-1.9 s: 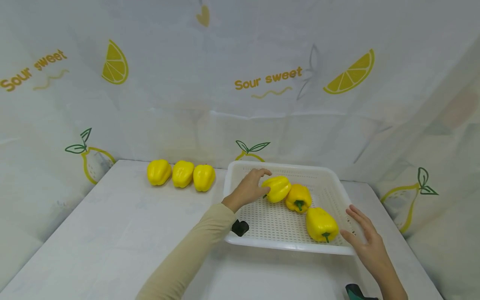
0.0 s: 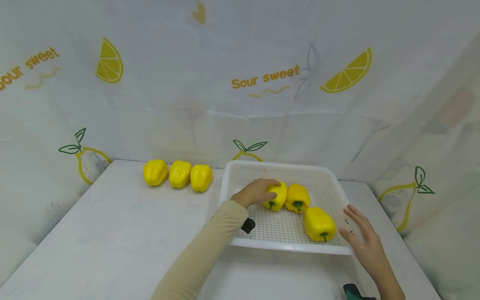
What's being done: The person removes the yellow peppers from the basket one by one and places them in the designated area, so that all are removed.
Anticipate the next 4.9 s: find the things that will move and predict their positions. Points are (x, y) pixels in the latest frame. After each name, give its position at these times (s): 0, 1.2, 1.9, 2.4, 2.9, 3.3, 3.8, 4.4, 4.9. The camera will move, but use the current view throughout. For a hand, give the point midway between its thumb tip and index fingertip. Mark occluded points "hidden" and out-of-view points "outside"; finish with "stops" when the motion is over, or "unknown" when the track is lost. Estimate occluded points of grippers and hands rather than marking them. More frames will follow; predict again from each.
yellow bell pepper: (275, 196) (273, 198) (269, 201) (267, 206) (269, 207) (269, 206) (273, 203) (275, 188) (278, 185)
left hand: (285, 190) (281, 192) (279, 192) (287, 200) (282, 209) (283, 208) (286, 204) (291, 187) (290, 186)

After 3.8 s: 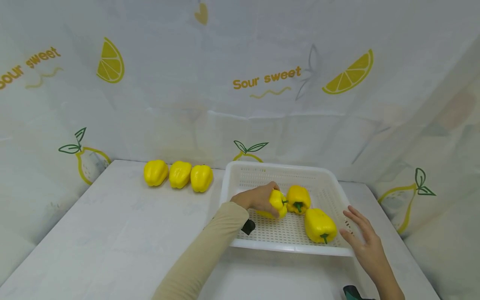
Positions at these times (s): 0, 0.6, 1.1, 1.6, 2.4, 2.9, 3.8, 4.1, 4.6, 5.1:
yellow bell pepper: (273, 204) (276, 189) (279, 186) (276, 186) (258, 193) (238, 194) (211, 186) (204, 185) (199, 187) (196, 190)
left hand: (286, 205) (292, 188) (291, 187) (287, 185) (267, 191) (248, 192) (219, 185) (213, 184) (206, 183) (202, 186)

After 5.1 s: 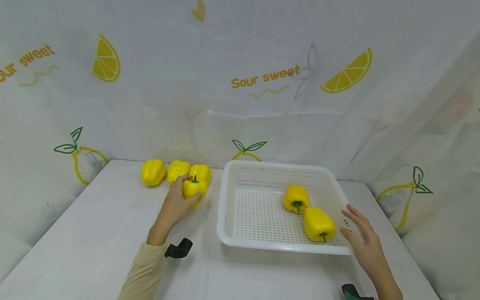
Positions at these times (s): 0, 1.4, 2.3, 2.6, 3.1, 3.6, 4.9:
yellow bell pepper: (194, 190) (192, 203) stops
left hand: (200, 186) (197, 193) stops

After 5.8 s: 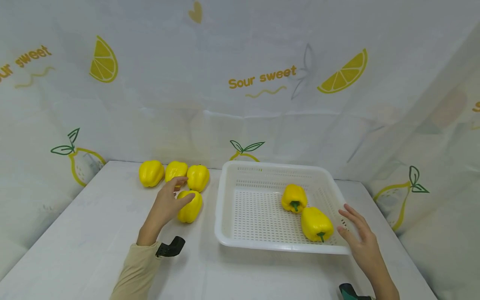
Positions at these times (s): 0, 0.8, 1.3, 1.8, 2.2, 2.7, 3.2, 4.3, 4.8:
left hand: (194, 188) (208, 188) (223, 189) (240, 182) (254, 177) (266, 178) (275, 180) (292, 184) (301, 192)

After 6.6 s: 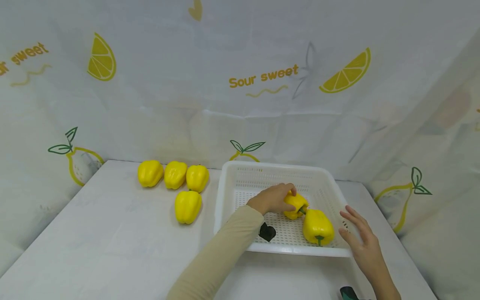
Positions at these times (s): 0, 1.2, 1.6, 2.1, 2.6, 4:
darker yellow bell pepper: (295, 206) (289, 207) (286, 209) (284, 213) (282, 216) (288, 207)
left hand: (302, 204) (304, 207) (301, 212) (300, 218) (297, 223) (305, 211)

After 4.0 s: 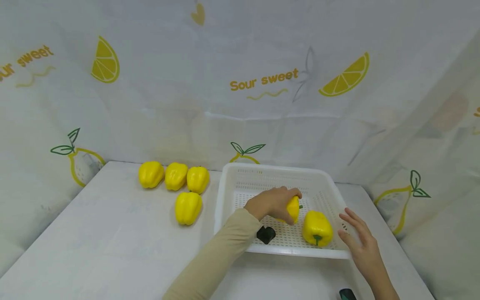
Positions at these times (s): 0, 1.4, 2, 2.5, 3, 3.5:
darker yellow bell pepper: (288, 209) (275, 194) (256, 193) (241, 194) (230, 193) (224, 194)
left hand: (304, 213) (288, 193) (268, 192) (254, 194) (241, 192) (234, 191)

